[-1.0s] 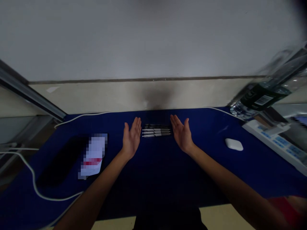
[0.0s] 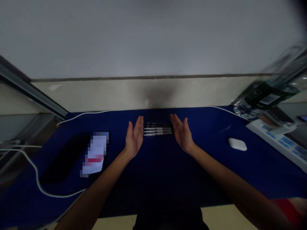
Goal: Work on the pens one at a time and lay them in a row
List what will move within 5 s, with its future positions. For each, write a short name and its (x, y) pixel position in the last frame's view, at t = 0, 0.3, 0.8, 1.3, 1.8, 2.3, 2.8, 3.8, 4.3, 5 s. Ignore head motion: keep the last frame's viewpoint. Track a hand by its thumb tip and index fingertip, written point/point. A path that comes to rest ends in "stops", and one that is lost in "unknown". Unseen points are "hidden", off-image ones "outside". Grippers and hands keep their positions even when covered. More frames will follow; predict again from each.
white retractable pen: (155, 134) (156, 134) (155, 135) (157, 134) (158, 135) (158, 139) stops
gray pen grip section: (167, 133) (168, 133) (167, 134) (167, 133) (166, 134) (167, 137) (164, 139) stops
left hand: (129, 121)/(141, 114) (129, 120)/(141, 115) (129, 120)/(142, 114) (153, 134)/(154, 131) (153, 138)/(154, 134) (154, 139)/(153, 139) (156, 139)/(157, 137) (153, 140)/(157, 140) (155, 138)/(156, 138) (156, 140)/(157, 140)
right hand: (186, 117)/(173, 112) (185, 117)/(172, 111) (185, 117)/(173, 112) (171, 127)/(167, 123) (168, 136)/(168, 135) (167, 140)/(167, 136) (165, 139)/(164, 140) (163, 143)/(161, 149) (162, 140)/(161, 144) (162, 141)/(164, 144)

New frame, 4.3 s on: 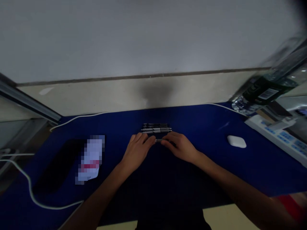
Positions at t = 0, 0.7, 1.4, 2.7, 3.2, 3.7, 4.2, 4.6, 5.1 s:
white retractable pen: (157, 141) (157, 141) (156, 141) (141, 135) (137, 133) (137, 134) (143, 139) stops
gray pen grip section: (161, 141) (160, 141) (161, 140) (172, 124) (175, 126) (172, 126) stops
left hand: (153, 140)/(154, 140) (154, 141)/(155, 141) (154, 141)/(155, 140) (145, 133)/(145, 137) (141, 131)/(140, 137) (142, 131)/(140, 138) (149, 136)/(146, 139) (148, 138)/(148, 140) (148, 139)/(148, 141)
right hand: (160, 142)/(159, 145) (159, 143)/(162, 145) (161, 141)/(162, 143) (175, 123)/(173, 123) (176, 128)/(178, 127) (178, 122)/(177, 121) (168, 129)/(169, 138) (165, 135)/(166, 141) (165, 135)/(166, 140)

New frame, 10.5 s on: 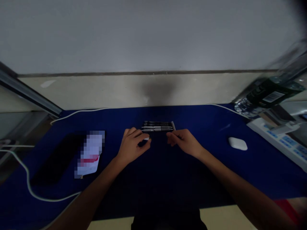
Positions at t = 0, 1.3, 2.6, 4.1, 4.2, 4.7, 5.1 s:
white retractable pen: (146, 139) (153, 142) (145, 136) (147, 138) (148, 139) (154, 142) (155, 142)
gray pen grip section: (173, 126) (173, 126) (175, 135) (166, 137) (164, 139) (161, 141) (160, 142)
left hand: (149, 137)/(149, 139) (156, 142)/(155, 141) (149, 135)/(148, 138) (151, 137)/(150, 139) (152, 138)/(151, 140) (156, 142)/(154, 141) (155, 142)/(155, 141)
right hand: (165, 133)/(167, 144) (159, 141)/(166, 151) (177, 136)/(175, 135) (167, 140)/(167, 138) (166, 142)/(166, 140) (162, 145)/(161, 144) (160, 142)/(158, 142)

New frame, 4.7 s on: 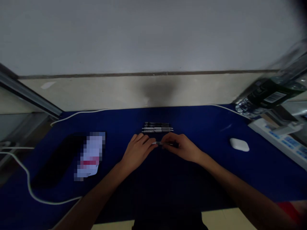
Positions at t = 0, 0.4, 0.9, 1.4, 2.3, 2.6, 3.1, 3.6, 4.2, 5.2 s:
white retractable pen: (155, 143) (156, 143) (156, 142) (155, 142) (156, 142) (155, 143) (156, 144) (158, 144) (156, 149) (194, 124)
gray pen grip section: (162, 143) (161, 144) (162, 142) (161, 142) (163, 143) (163, 143) (160, 144) (162, 143) hidden (182, 136)
left hand: (156, 144)/(155, 142) (156, 144)/(155, 142) (155, 142)/(154, 141) (155, 142)/(154, 140) (156, 143)/(155, 141) (157, 143)/(155, 142) (157, 145)/(155, 144) (157, 143)/(154, 144) (161, 150)/(155, 150) (157, 146)/(150, 152)
right hand: (163, 146)/(161, 145) (161, 143)/(159, 143) (160, 143)/(157, 141) (161, 142)/(163, 146) (160, 145)/(161, 145) (160, 147)/(161, 147) (160, 147)/(158, 146) (162, 141)/(163, 148) (160, 153)/(153, 152) (214, 105)/(201, 127)

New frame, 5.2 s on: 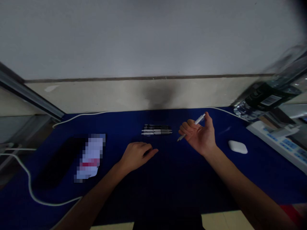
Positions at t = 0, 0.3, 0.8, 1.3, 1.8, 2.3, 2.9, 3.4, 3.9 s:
white retractable pen: (192, 126) (191, 129) (189, 130) stops
right hand: (211, 108)/(199, 129) (209, 109)/(199, 129) (206, 109)/(199, 129) (204, 110)/(198, 129) (201, 112)/(198, 130) (201, 110)/(197, 130) (201, 110)/(197, 130) (202, 111)/(198, 131) (205, 112)/(200, 131)

